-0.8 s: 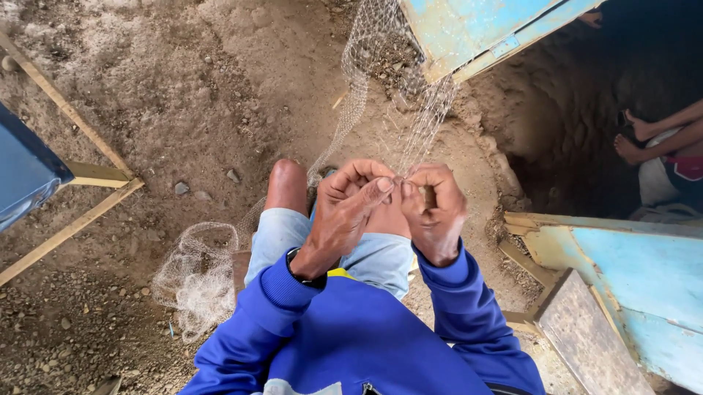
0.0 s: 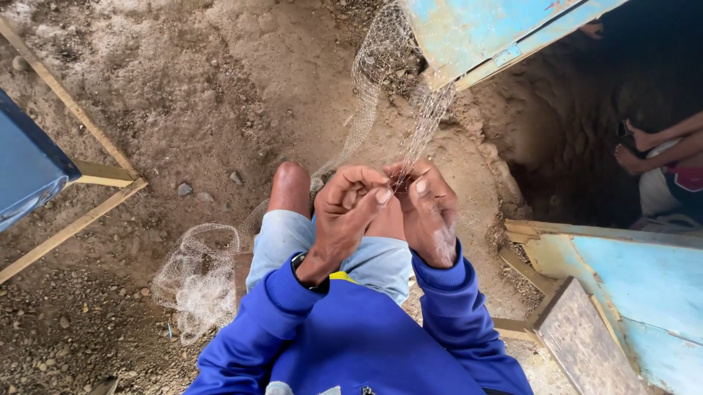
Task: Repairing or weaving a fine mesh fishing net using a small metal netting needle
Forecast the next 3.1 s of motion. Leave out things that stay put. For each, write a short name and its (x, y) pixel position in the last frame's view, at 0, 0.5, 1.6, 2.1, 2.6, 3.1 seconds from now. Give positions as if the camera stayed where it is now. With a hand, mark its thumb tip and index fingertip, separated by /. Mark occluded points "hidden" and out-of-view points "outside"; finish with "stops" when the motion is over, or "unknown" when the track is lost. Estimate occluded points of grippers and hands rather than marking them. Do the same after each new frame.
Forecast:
white fine mesh fishing net: (423, 132) (423, 132) (446, 133) (440, 132) (429, 134) (431, 133)
left hand: (386, 192)/(381, 177) (392, 189)/(389, 176) (417, 157)/(441, 163) (402, 176)/(406, 166) (392, 177)/(397, 175) (395, 185)/(401, 185)
right hand: (420, 182)/(394, 169) (404, 186)/(406, 190) (413, 198)/(415, 202) (419, 195)/(421, 200) (411, 194)/(414, 197) (412, 190)/(410, 197)

